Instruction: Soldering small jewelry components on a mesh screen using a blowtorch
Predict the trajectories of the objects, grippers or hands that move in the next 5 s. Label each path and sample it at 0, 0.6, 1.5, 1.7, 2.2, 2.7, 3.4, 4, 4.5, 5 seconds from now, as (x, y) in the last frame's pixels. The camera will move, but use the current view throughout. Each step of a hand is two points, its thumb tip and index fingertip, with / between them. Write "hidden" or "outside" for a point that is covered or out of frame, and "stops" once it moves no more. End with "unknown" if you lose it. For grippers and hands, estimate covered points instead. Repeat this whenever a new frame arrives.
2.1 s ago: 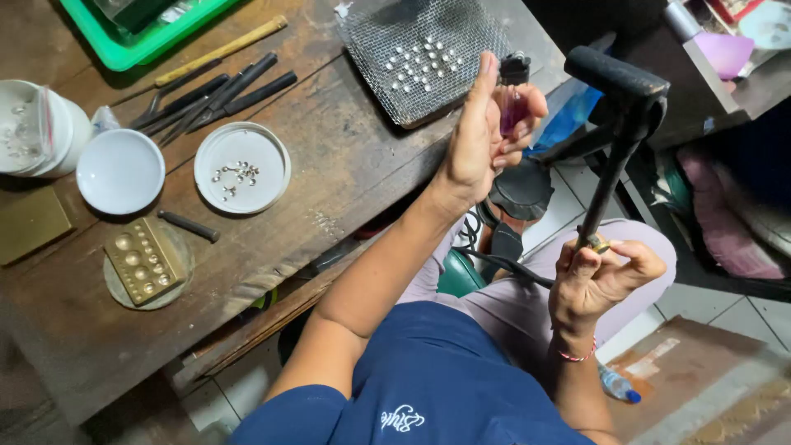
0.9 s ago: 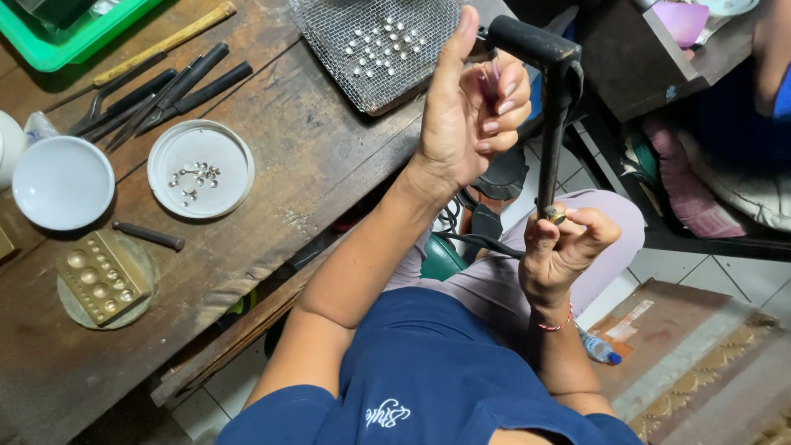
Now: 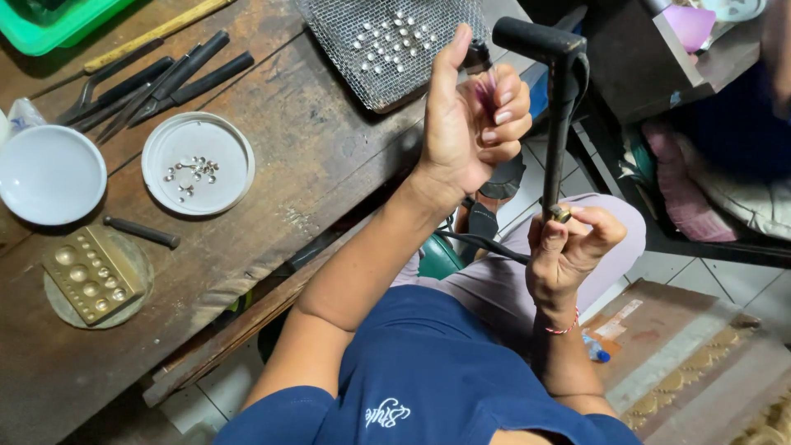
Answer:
black blowtorch: (561, 109) (586, 81) (563, 38) (505, 50) (515, 86) (504, 52) (570, 53) (544, 65) (580, 79) (486, 96)
purple lighter: (483, 84) (492, 172) (284, 194) stops
left hand: (463, 26)/(494, 102) (478, 158)/(492, 188) (322, 176)/(286, 166) (319, 177)/(285, 168) (312, 178)/(289, 171) (308, 180)/(287, 173) (310, 181)/(292, 173) stops
right hand: (555, 223)/(577, 216) (579, 207)/(586, 189) (575, 145)/(594, 142) (543, 150)/(560, 142) (558, 188)/(575, 180) (543, 144)/(558, 139) (579, 146)/(600, 144) (570, 158)/(588, 156) (582, 176)/(605, 175) (535, 186)/(552, 172)

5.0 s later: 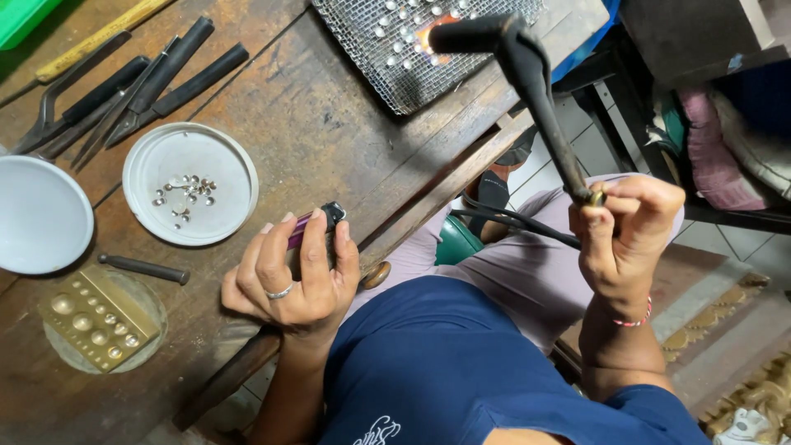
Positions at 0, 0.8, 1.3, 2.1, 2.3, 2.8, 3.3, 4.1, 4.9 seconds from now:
black blowtorch: (538, 96) (634, 70) (545, 73) (707, 101) (591, 88) (615, 60) (541, 134) (575, 99) (655, 98)
left hand: (341, 225)/(320, 214) (340, 228)/(321, 218) (341, 238)/(312, 231) (346, 240)/(311, 234) (343, 240)/(311, 234) (344, 238)/(317, 230) (345, 242)/(320, 230) (349, 240)/(325, 227) (352, 237)/(331, 224)
right hand: (598, 208)/(616, 189) (648, 196)/(669, 189) (599, 190)/(619, 180) (674, 216)/(697, 210) (620, 212)/(645, 204) (638, 172)/(659, 167) (599, 239)/(622, 227) (617, 217)/(641, 206) (660, 215)/(683, 210)

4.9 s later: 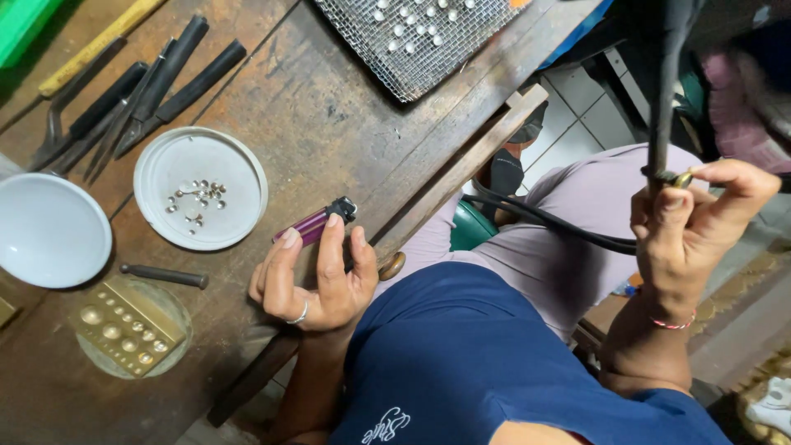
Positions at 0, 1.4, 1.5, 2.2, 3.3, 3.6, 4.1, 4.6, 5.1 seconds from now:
black blowtorch: (667, 64) (548, 95) (531, 80) (565, 64) (642, 54) (557, 120) (613, 70) (585, 27) (547, 118)
purple lighter: (314, 224) (314, 224) (314, 224) (314, 224) (285, 220) stops
left hand: (356, 232)/(334, 220) (357, 236)/(336, 226) (356, 234)/(335, 224) (357, 232)/(335, 220) (316, 223)/(314, 208) (336, 224)/(323, 212) (348, 233)/(331, 217) (335, 239)/(317, 221) (339, 235)/(320, 218)
right hand: (676, 190)/(702, 183) (610, 193)/(636, 178) (600, 174)/(623, 158) (616, 174)/(639, 165) (647, 178)/(671, 173) (602, 228)/(623, 220) (625, 204)/(649, 193) (624, 145)/(644, 136) (597, 224)/(618, 215)

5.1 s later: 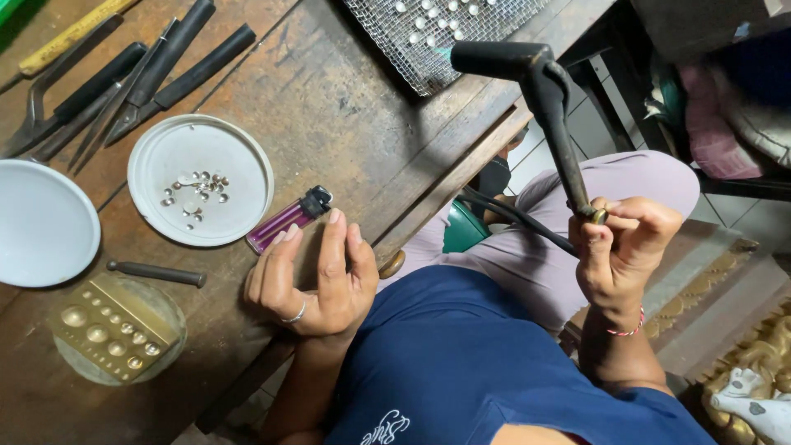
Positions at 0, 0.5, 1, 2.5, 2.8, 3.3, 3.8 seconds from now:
black blowtorch: (552, 121) (702, 57) (621, 78) (567, 75) (573, 44) (605, 100) (743, 79)
left hand: (353, 232)/(333, 214) (360, 228)/(340, 212) (359, 229)/(340, 213) (363, 230)/(345, 211) stops
right hand: (599, 225)/(619, 216) (692, 150)/(707, 151) (644, 186)/(662, 178) (605, 191)/(629, 179) (606, 149)/(625, 140) (617, 215)/(638, 209) (692, 197)/(704, 191)

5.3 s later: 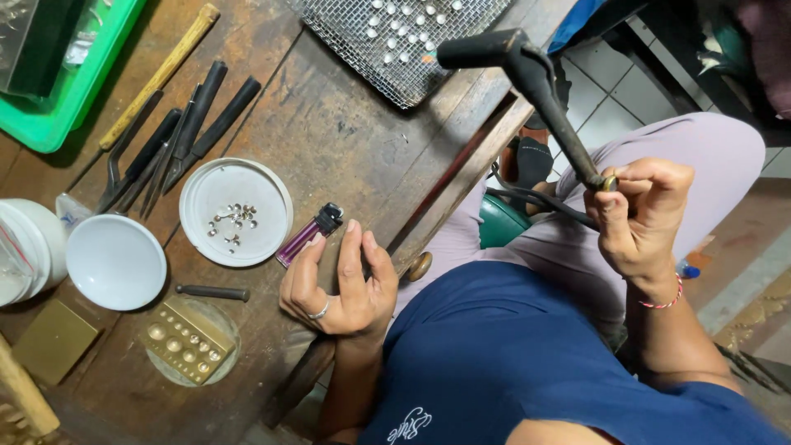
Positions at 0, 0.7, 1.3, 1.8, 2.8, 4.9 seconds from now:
black blowtorch: (544, 101) (468, 116) (499, 62) (570, 72) (550, 33) hidden
left hand: (366, 237)/(351, 225) (368, 238)/(357, 229) (367, 234)/(355, 225) (368, 233)/(356, 224) (374, 247)/(361, 225) (274, 211)/(239, 206)
right hand: (611, 189)/(630, 181) (549, 199)/(565, 178) (570, 158)/(590, 141) (616, 174)/(637, 158) (566, 41)/(545, 62) (546, 58)/(548, 34)

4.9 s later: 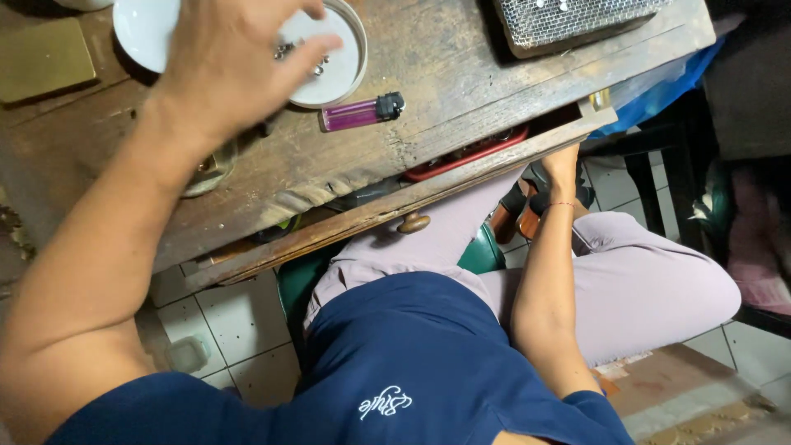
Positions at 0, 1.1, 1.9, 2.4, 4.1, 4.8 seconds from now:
wire mesh screen: (578, 17) (578, 17) outside (521, 7) (456, 17) (579, 13)
white round lid with silver pieces: (316, 52) (316, 52) (312, 44) (301, 29) hidden (257, 16)
batch of small silver domes: outside outside outside outside (401, 39) (401, 39)
left hand: (336, 43)/(313, 14) (252, 18)/(238, 6) (268, 31)/(252, 36) (238, 23)/(229, 38) unknown
right hand: (582, 121)/(592, 105) outside outside/(691, 13) (636, 4)/(633, 30) outside/(644, 5) outside/(772, 16)

